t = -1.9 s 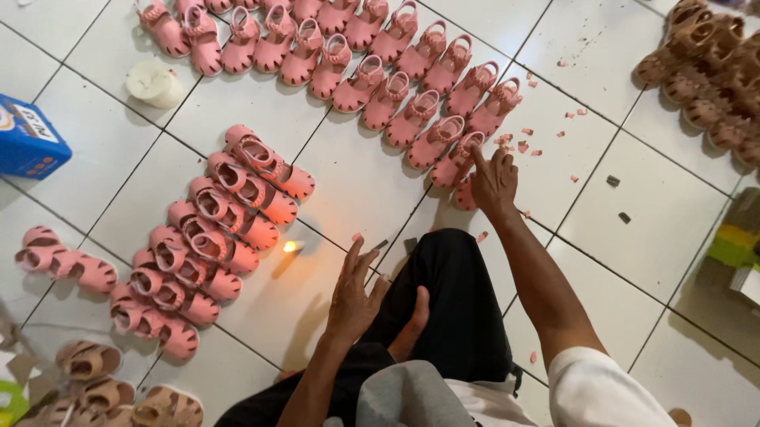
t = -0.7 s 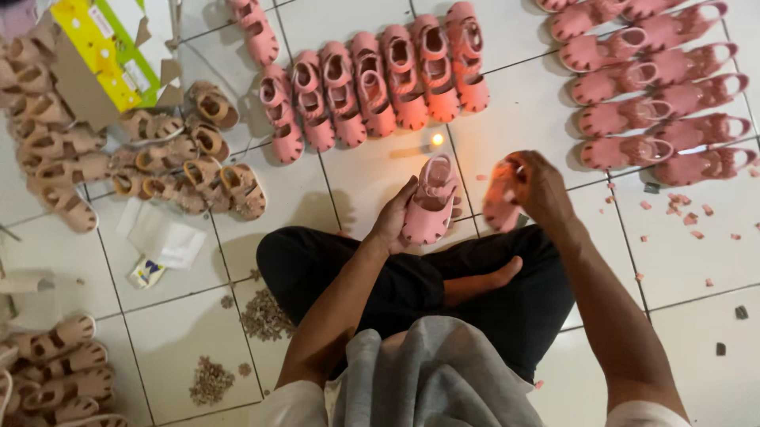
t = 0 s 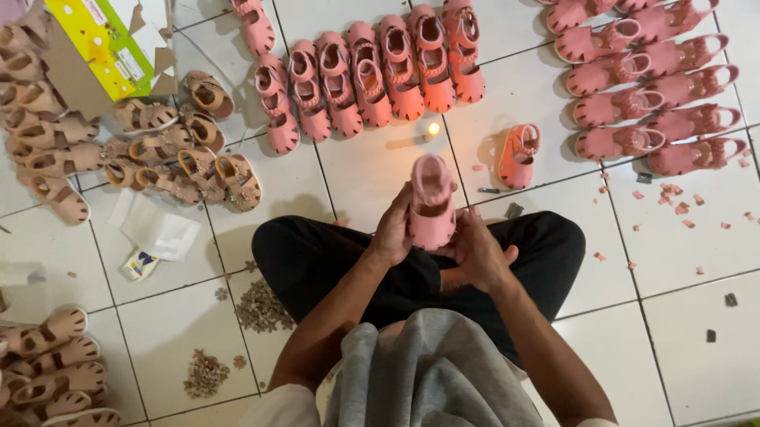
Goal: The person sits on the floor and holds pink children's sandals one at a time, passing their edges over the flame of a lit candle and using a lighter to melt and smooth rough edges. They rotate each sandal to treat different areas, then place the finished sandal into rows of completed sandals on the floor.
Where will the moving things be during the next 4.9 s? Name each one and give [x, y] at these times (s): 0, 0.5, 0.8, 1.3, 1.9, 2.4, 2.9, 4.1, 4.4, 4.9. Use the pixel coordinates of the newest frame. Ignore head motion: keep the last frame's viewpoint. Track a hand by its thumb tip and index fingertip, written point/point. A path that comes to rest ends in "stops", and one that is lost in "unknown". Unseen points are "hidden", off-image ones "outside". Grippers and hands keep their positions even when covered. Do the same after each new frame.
pink child's sandal: [431, 204] [482, 203] [507, 163] [481, 116] [486, 127] [480, 130] [483, 119] [464, 124] [463, 140] [441, 181]
left hand: [408, 185]/[440, 184] [419, 184]/[434, 178] [398, 143]/[411, 128] [404, 127]/[410, 110] [405, 130]/[413, 113] [404, 132]/[412, 115] [403, 127]/[413, 114] [403, 128]/[415, 117] [409, 138]/[422, 125] [437, 194]/[438, 175]
right hand: [474, 208]/[440, 212] [498, 208]/[480, 196] [517, 165]/[512, 144] [477, 110]/[477, 95] [474, 114]/[472, 104] [468, 120]/[468, 104] [460, 139]/[469, 91] [459, 136]/[449, 95] [447, 149]/[473, 106] [448, 176]/[449, 159]

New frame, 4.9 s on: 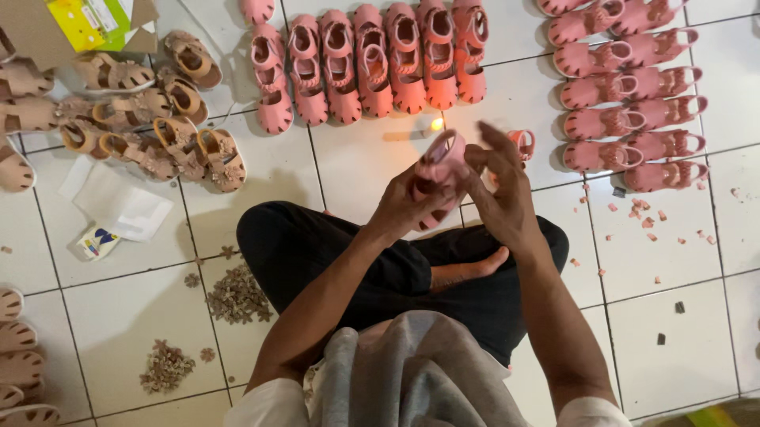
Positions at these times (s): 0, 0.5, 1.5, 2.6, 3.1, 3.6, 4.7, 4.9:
pink child's sandal: [437, 178] [442, 223] [472, 220] [478, 225] [478, 210] [475, 203] [371, 171] [371, 171]
pink child's sandal: [519, 147] [519, 147] [519, 147] [519, 147] [519, 147] [519, 147] [522, 156] [514, 168]
left hand: [447, 190]/[447, 171] [413, 179]/[461, 196] [470, 257]/[467, 191] [482, 263]/[476, 199] [480, 233]/[471, 181] [473, 217]/[469, 176] [353, 151]/[334, 140] [396, 171]/[387, 150]
right hand: [464, 172]/[467, 155] [482, 193]/[468, 192] [470, 221]/[484, 202] [478, 229]/[490, 205] [477, 221]/[485, 194] [476, 204]/[484, 192] [498, 178]/[519, 156] [500, 188]/[511, 172]

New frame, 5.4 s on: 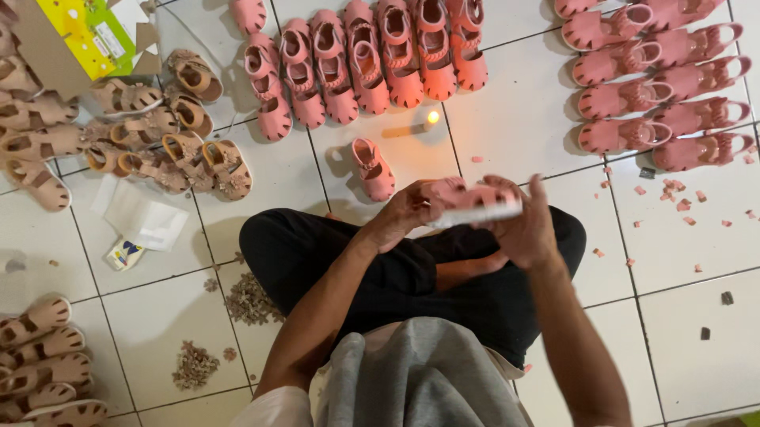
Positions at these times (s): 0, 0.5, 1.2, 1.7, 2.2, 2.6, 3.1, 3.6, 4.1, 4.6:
pink child's sandal: [473, 203] [472, 153] [448, 60] [437, 69] [431, 77] [432, 82] [480, 152] [431, 107] [445, 106] [439, 105]
left hand: [437, 212]/[443, 185] [460, 190]/[453, 172] [403, 113]/[401, 95] [407, 125]/[407, 105] [400, 129]/[405, 114] [403, 128]/[400, 107] [468, 175]/[466, 147] [425, 167]/[437, 164] [416, 159]/[434, 164] [402, 158]/[422, 160]
right hand: [522, 183]/[490, 186] [481, 182]/[492, 154] [467, 91]/[482, 64] [458, 98]/[473, 70] [454, 104]/[468, 77] [455, 108]/[467, 83] [517, 166]/[499, 152] [471, 94]/[457, 106] [474, 94]/[468, 99] [466, 98]/[464, 99]

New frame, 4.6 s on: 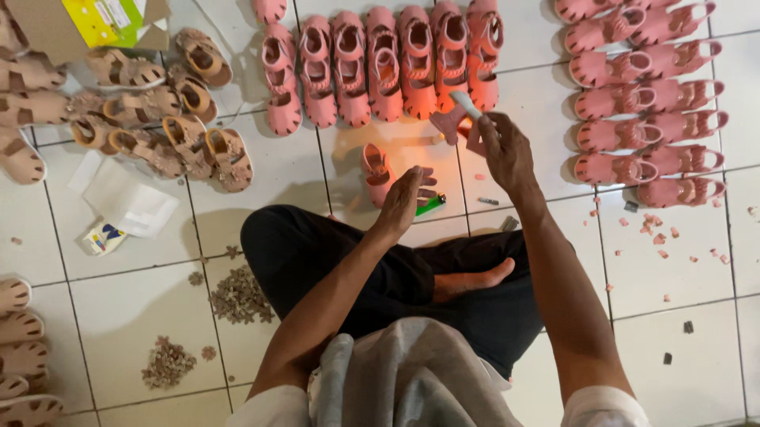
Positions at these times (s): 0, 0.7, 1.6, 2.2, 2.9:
pink child's sandal: [467, 123] [436, 209] [436, 275] [436, 310] [436, 310]
left hand: [415, 169]/[431, 172] [422, 210]/[420, 169] [403, 208]/[473, 236] [420, 232]/[481, 291] [430, 238]/[483, 285]
right hand: [487, 119]/[482, 119] [473, 215]/[481, 197] [501, 253]/[497, 207] [470, 308]/[460, 270] [474, 300]/[459, 264]

